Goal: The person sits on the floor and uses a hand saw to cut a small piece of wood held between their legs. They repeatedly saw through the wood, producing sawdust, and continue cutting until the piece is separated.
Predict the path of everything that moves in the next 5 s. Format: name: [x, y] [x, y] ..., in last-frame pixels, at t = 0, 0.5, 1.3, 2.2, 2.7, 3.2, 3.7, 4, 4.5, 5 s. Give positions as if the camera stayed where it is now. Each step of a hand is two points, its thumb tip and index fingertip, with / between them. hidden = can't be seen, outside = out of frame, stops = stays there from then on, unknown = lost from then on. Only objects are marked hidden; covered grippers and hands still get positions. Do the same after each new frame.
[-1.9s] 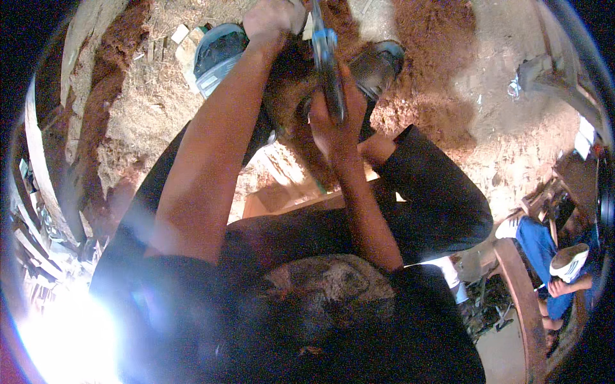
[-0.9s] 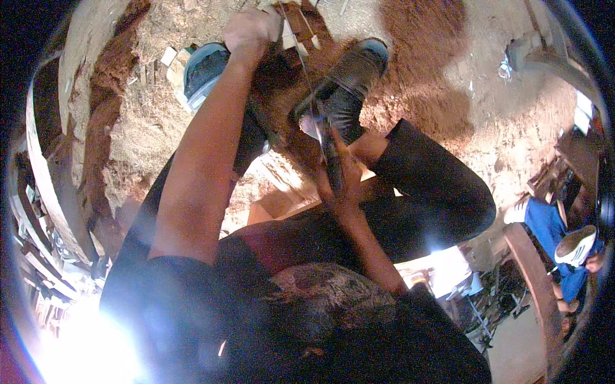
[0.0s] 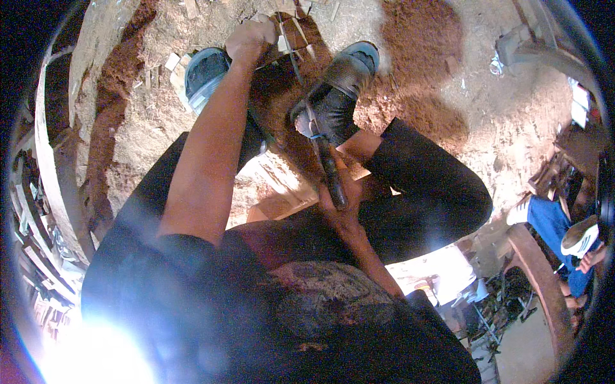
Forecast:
hand saw with blue band: [307, 99] [304, 81] [300, 60] [305, 99] [295, 49] [300, 85] [312, 103] [393, 73] [491, 115] [455, 90]
small pale wood strip: [277, 40] [282, 46] [284, 42] [282, 44] [280, 44] [278, 44] [283, 47] [283, 35] [284, 34] outside
left hand: [266, 17]/[256, 28] [275, 17]/[267, 32] [269, 15]/[261, 34] [264, 17]/[253, 35] [268, 12]/[254, 31] [264, 15]/[250, 34] [269, 15]/[254, 28] [273, 12]/[260, 24] [290, 38]/[274, 21] outside
right hand: [325, 179]/[332, 148] [319, 145]/[330, 120] [307, 119]/[313, 88] [310, 147]/[322, 121] [299, 113]/[311, 83] [304, 136]/[313, 105] [323, 155]/[333, 129] [374, 134]/[377, 128] [453, 181]/[453, 181] [436, 160]/[436, 164]

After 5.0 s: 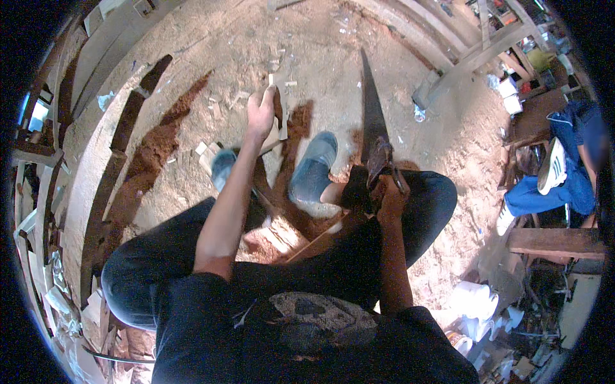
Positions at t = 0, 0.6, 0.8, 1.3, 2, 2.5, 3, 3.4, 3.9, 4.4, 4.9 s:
hand saw with blue band: [374, 125] [325, 135] [316, 139] [309, 144] [308, 132] [306, 140] [286, 135] [291, 137] [285, 141] [284, 141] [280, 137]
small pale wood strip: [274, 96] [290, 50] [275, 55] [268, 77] [254, 135] [260, 133] [265, 134] [268, 133] [267, 137] [269, 141] [269, 142]
left hand: [274, 88]/[280, 90] [269, 29]/[291, 25] [257, 40]/[269, 36] [230, 63]/[247, 57] [244, 137]/[238, 144] [250, 137]/[239, 132] [266, 128]/[260, 127] [269, 137]/[264, 130] [268, 139]/[258, 130] [275, 155]/[260, 134] [276, 152]/[261, 133]
right hand: [385, 174]/[386, 176] [341, 179]/[345, 184] [334, 182]/[337, 186] [321, 175]/[327, 178] [324, 167]/[324, 168] [320, 183]/[320, 182] [298, 174]/[301, 153] [301, 175]/[306, 152] [298, 178]/[299, 158] [294, 178]/[295, 155] [287, 167]/[289, 147]

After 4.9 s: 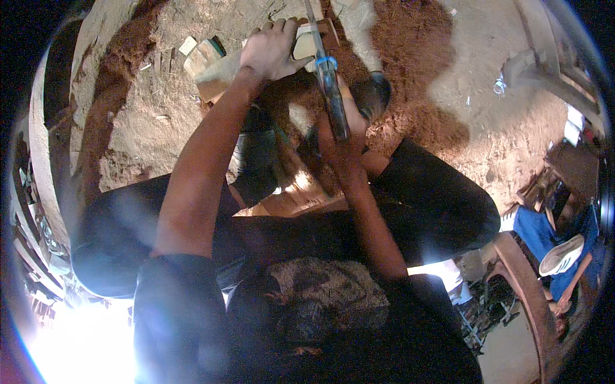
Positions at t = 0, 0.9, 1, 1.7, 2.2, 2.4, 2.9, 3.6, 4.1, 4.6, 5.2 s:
hand saw with blue band: [323, 56] [326, 72] [324, 71] [325, 82] [329, 83] [334, 77] [325, 59] [322, 55] [325, 78] [327, 78] [326, 72]
small pale wood strip: [300, 42] [302, 43] [301, 41] [300, 34] [300, 28] [290, 32] [299, 39] stops
left hand: [306, 59]/[289, 27] [311, 57]/[295, 25] [309, 57]/[293, 25] [309, 51]/[296, 19] [300, 35]/[288, 23] [288, 15]/[279, 16] [291, 13]/[273, 22] [295, 16]/[277, 26] [291, 14]/[275, 24] [298, 15]/[286, 22] [294, 14]/[271, 24]
right hand: [322, 109]/[334, 76] [331, 132]/[342, 99] [322, 138]/[337, 101] [327, 146]/[339, 110] [334, 153]/[347, 117] [332, 146]/[345, 110] [333, 120]/[344, 87] [331, 128]/[341, 93] [321, 131]/[333, 98] [329, 127]/[339, 97] [324, 128]/[334, 95]

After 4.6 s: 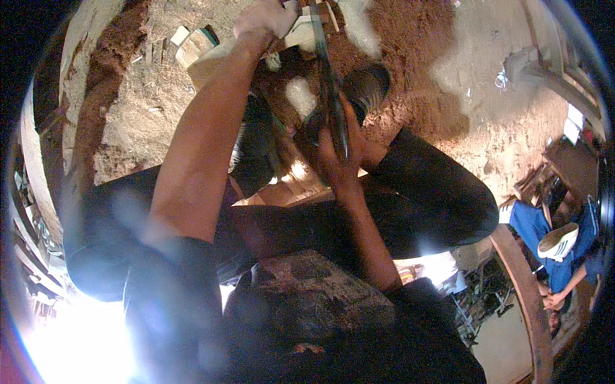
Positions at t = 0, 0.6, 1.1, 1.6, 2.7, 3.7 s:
hand saw with blue band: [325, 67] [325, 60] [327, 77] [322, 34] [322, 37] [329, 66]
left hand: [296, 1]/[284, 9] [291, 1]/[268, 11] outside/[290, 3] [299, 4]/[292, 7] [296, 2]/[279, 10] [297, 1]/[279, 12]
right hand: [326, 117]/[337, 87] [321, 118]/[332, 84] [328, 136]/[339, 104] [322, 106]/[331, 72] [323, 104]/[334, 77] [326, 126]/[340, 93]

